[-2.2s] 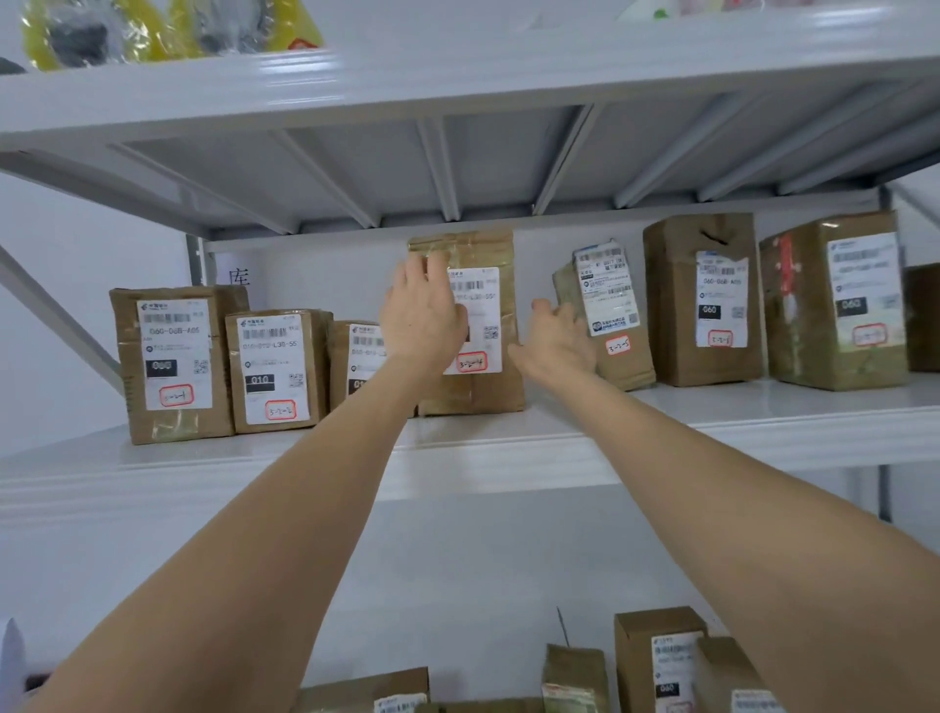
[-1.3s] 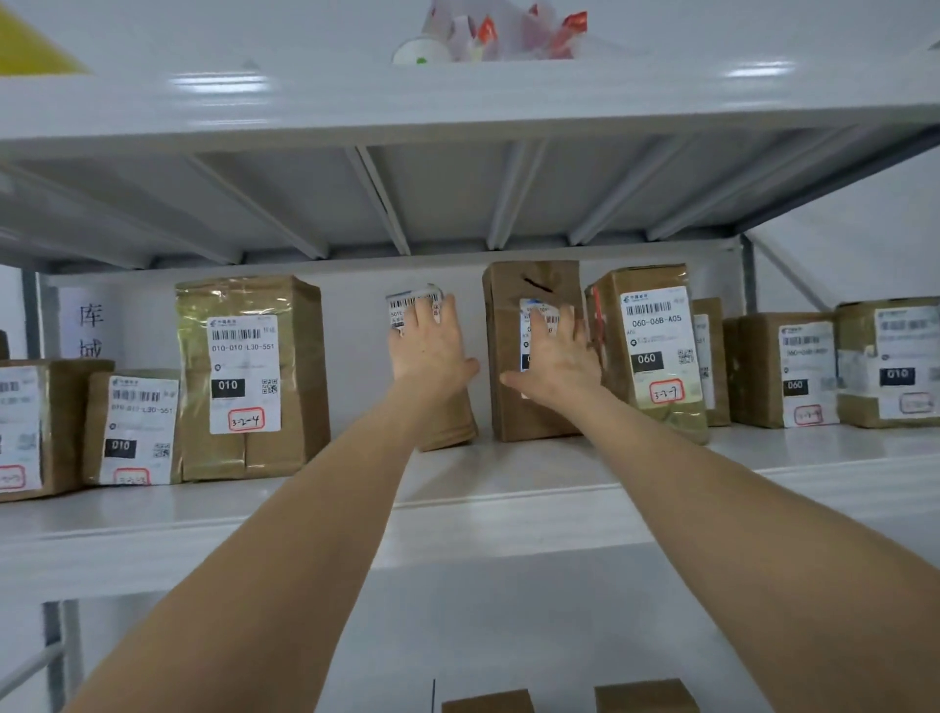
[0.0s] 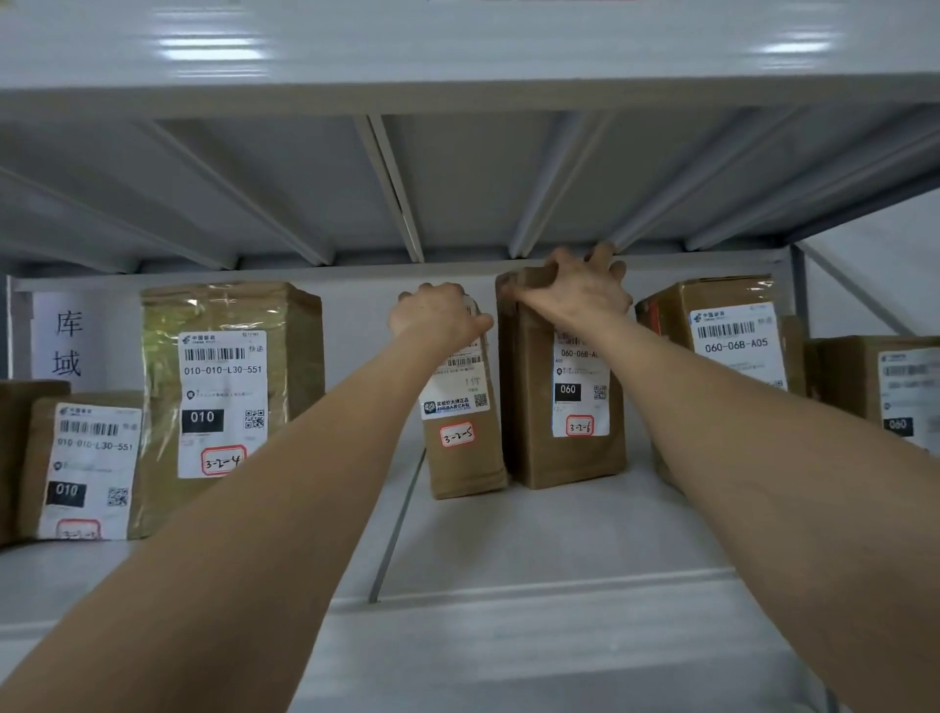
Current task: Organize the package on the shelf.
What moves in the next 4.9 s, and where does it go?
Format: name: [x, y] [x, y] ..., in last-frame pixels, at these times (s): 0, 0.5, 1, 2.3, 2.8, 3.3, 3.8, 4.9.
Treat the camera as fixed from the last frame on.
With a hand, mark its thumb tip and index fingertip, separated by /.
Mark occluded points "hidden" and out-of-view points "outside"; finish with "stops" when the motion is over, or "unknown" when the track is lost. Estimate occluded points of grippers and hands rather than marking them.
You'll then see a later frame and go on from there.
narrow brown parcel 3-2-5: [460, 400] [443, 399] [437, 395] [367, 406] [363, 405] [335, 402] stops
tall torn cardboard box 3-2-6: [564, 375] [547, 375] [532, 373] [480, 382] [471, 386] stops
yellow-taped box 3-2-7: [720, 368] [720, 368] [720, 368] [720, 368] [720, 368] [720, 368] [712, 405] [607, 401]
brown box 3-2-8: [793, 357] [793, 357] [793, 357] [793, 357] [793, 357] [793, 357] [793, 357] [712, 391]
left hand: [480, 312]/[450, 300] [478, 332]/[440, 295] [452, 358]/[398, 340] [372, 321]/[363, 289] [383, 311]/[378, 271] [713, 287]/[698, 223] [752, 318]/[703, 278] [659, 342]/[628, 286]
right hand: [504, 286]/[552, 266] [498, 272]/[531, 269] [519, 348]/[542, 358] [453, 313]/[474, 256] [458, 317]/[465, 248] [754, 275]/[767, 206] [789, 330]/[802, 270] [680, 359]/[676, 323]

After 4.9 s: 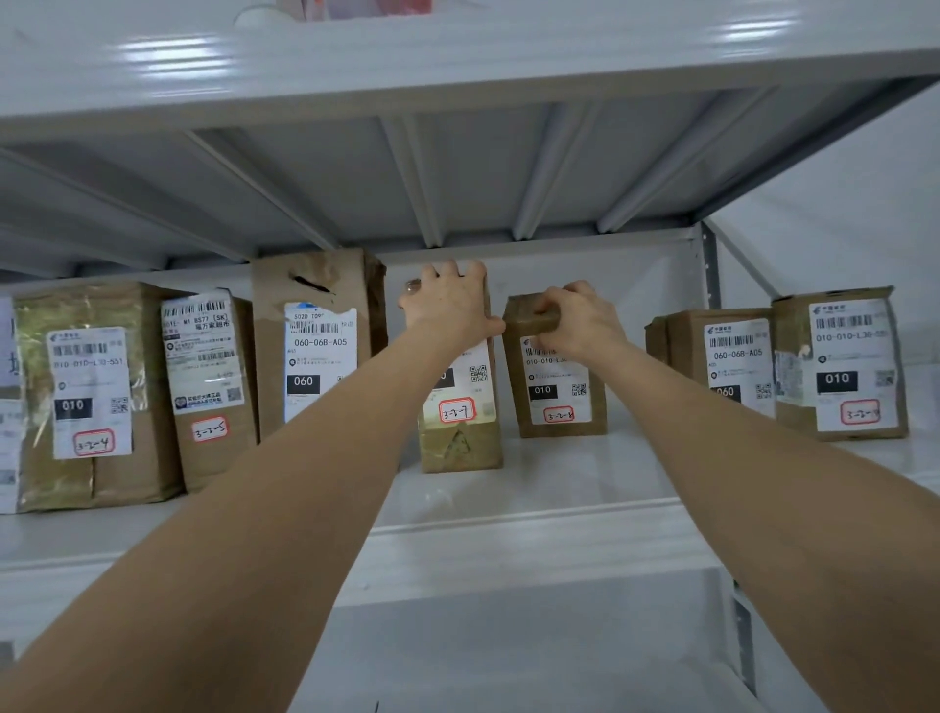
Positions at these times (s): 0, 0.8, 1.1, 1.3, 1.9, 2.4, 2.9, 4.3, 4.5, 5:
yellow-taped box 3-2-7: [455, 379] [435, 375] stops
brown box 3-2-8: [555, 366] [532, 379] [530, 380] stops
small brown box 3-2-9: [715, 370] [715, 370] [715, 370] [715, 370] [715, 370] [715, 370] [715, 370] [632, 385] [618, 385] [622, 384]
taped brown box 3-2-10: [839, 365] [839, 365] [839, 365] [839, 365] [839, 365] [839, 365] [839, 365] [729, 371] [717, 373] [718, 372]
left hand: [501, 323]/[477, 271] [470, 285]/[444, 265] [470, 322]/[455, 260] [466, 332]/[458, 262] [455, 343]/[453, 260] [469, 310]/[463, 247] [743, 336]/[729, 257] [649, 339]/[652, 311] [628, 333]/[637, 309] [628, 333]/[640, 300]
right hand: [532, 338]/[533, 305] [507, 341]/[498, 292] [511, 350]/[495, 300] [524, 345]/[502, 295] [522, 351]/[508, 289] [523, 351]/[514, 282] [772, 305]/[817, 222] [692, 359]/[700, 299] [679, 365]/[684, 304] [681, 357]/[684, 291]

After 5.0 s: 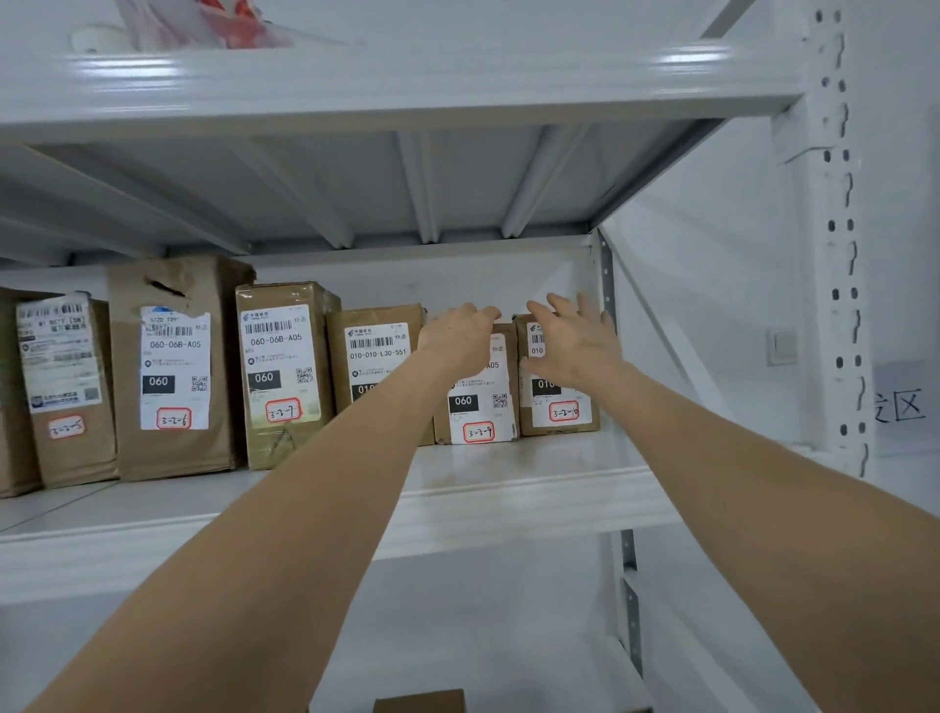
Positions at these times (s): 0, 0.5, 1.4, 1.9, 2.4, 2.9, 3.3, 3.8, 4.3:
left hand: [475, 338]/[492, 307] [465, 347]/[481, 311] [282, 473]/[296, 428] outside outside outside outside outside outside
right hand: [523, 360]/[531, 299] [519, 367]/[520, 304] [358, 485]/[362, 410] outside/[106, 692] outside outside outside outside outside

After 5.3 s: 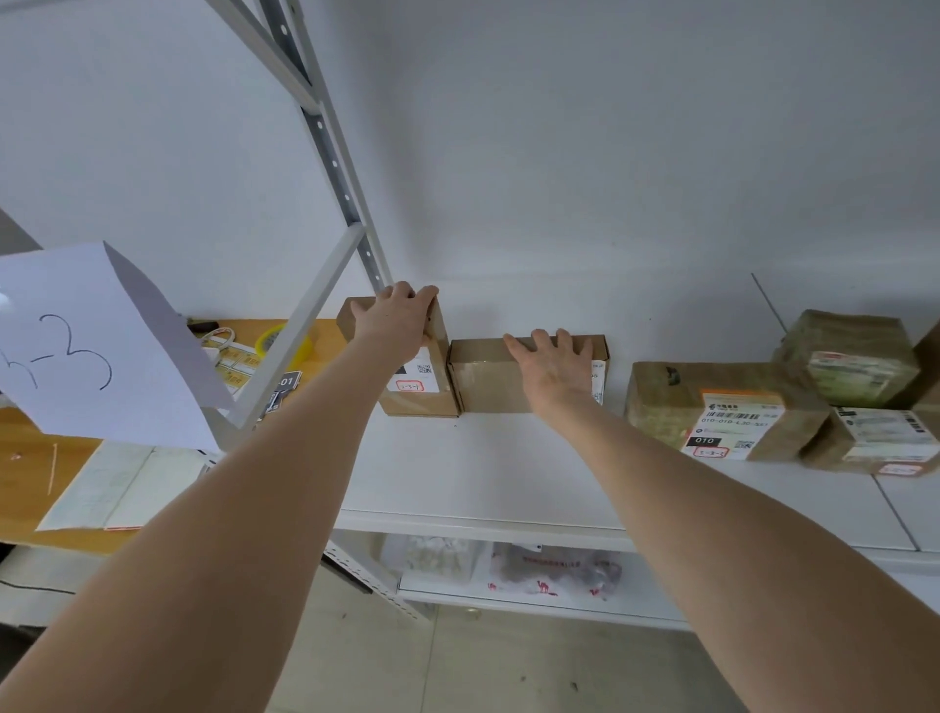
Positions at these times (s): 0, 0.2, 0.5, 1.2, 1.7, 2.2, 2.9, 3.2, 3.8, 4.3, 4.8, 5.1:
long taped box with orange-edged label: [723, 412] [723, 412] [719, 412] [679, 380] [677, 379] [693, 381] [685, 377] stops
tiny cardboard box with white label: [875, 441] [875, 441] [875, 441] [875, 441] [875, 441] [875, 441] [875, 441] [875, 441] [875, 441] [874, 443] [808, 384] [809, 383]
small yellow-taped parcel: [848, 360] [848, 360] [848, 360] [848, 360] [848, 360] [843, 364] [839, 364] [871, 361] outside outside stops
left hand: [418, 335]/[429, 288] [430, 343]/[432, 269] [563, 364]/[578, 302] [578, 378]/[579, 342] [638, 381]/[651, 364] [750, 382]/[762, 351] [815, 377]/[826, 300] [845, 373]/[853, 320] [909, 381]/[928, 321] [786, 388]/[772, 313] [732, 375]/[751, 337] [729, 373]/[747, 334]
right hand: [538, 382]/[510, 328] [535, 370]/[528, 313] [653, 427]/[665, 337] [669, 409]/[648, 330] [762, 404]/[738, 349] outside/[916, 345] [876, 394]/[835, 337] [913, 392]/[875, 333] outside [852, 456]/[837, 392] [811, 411]/[778, 365] [823, 400]/[800, 365]

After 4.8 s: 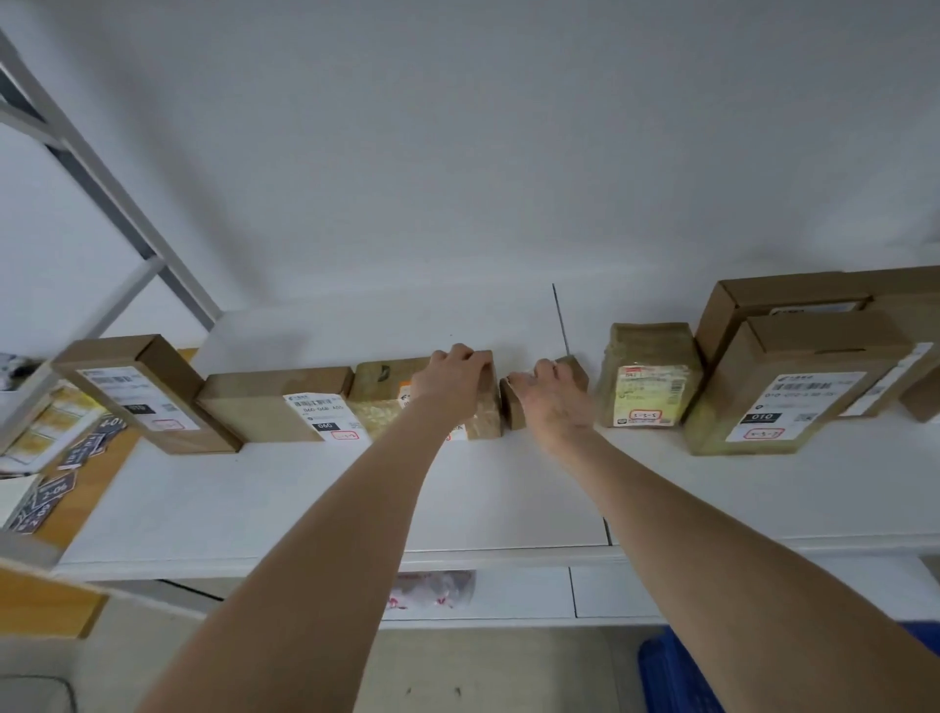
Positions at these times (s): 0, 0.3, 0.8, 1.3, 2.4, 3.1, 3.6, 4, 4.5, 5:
long taped box with orange-edged label: [426, 398] [424, 398] [408, 402] stops
small yellow-taped parcel: [649, 376] [649, 376] [649, 376] [651, 378] [616, 387] [660, 382] stops
upright cardboard box with 060 label: [774, 323] [774, 323] [774, 323] [774, 323] [774, 323] [774, 323] [802, 358] [813, 360] [783, 352] [747, 367]
upright taped box with 010 label: [793, 382] [793, 382] [793, 382] [793, 382] [793, 382] [759, 386] [843, 391] [907, 389] [873, 391] [871, 389]
left hand: [462, 394]/[485, 354] [462, 391]/[483, 351] [450, 396]/[463, 354] [493, 376]/[512, 340] [563, 345]/[577, 303] [797, 362]/[786, 304] [797, 286]/[785, 273] [808, 330]/[809, 278] [786, 320]/[798, 265] [735, 314]/[757, 288]
right hand: [540, 420]/[519, 377] [550, 409]/[538, 376] [533, 421]/[514, 383] [635, 381]/[627, 303] [628, 401]/[614, 319] [858, 371]/[836, 304] [919, 365]/[903, 296] outside outside [938, 355]/[924, 292]

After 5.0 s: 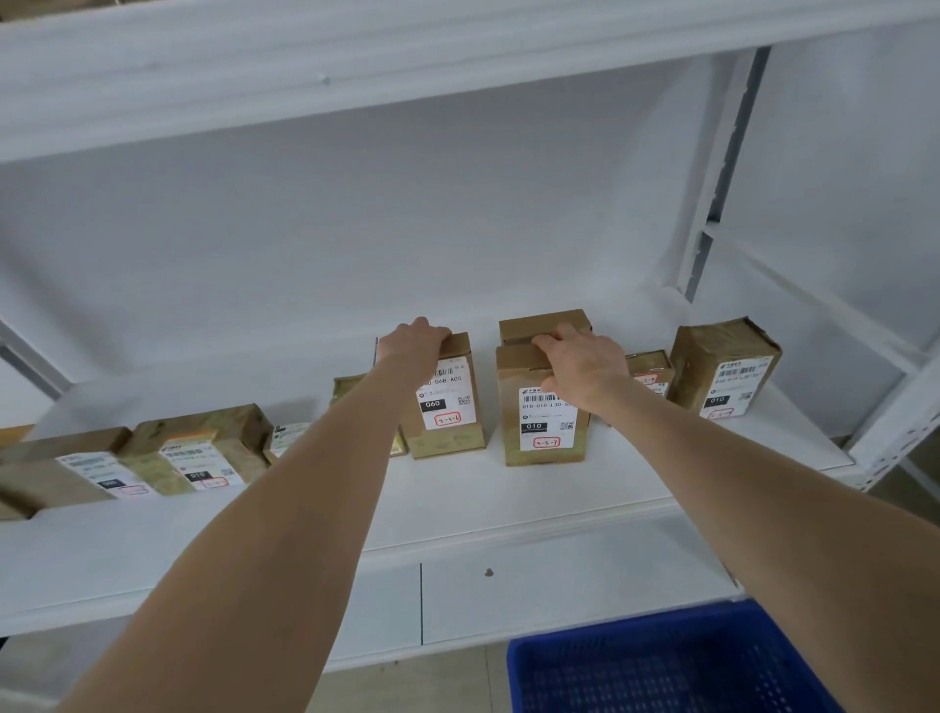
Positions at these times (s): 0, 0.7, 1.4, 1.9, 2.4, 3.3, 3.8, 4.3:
upright taped box with 010 label: [543, 404] [521, 409] [520, 408] [520, 408] [520, 408] [504, 373] stops
tall flat cardboard box with low label: [548, 350] [548, 350] [560, 368] [598, 368] [620, 368] [583, 360] [590, 355] [590, 355]
left hand: [417, 356]/[444, 335] [440, 339]/[456, 298] [585, 336]/[575, 281] [602, 332]/[607, 318] [601, 359]/[588, 287] [501, 353]/[501, 320] [434, 385]/[432, 341] [429, 373]/[434, 327]
right hand: [539, 376]/[535, 332] [534, 381]/[515, 328] [659, 389]/[646, 338] [659, 370]/[642, 352] [636, 375]/[669, 280] [592, 339]/[568, 296] [510, 368]/[492, 305] [508, 350]/[490, 303]

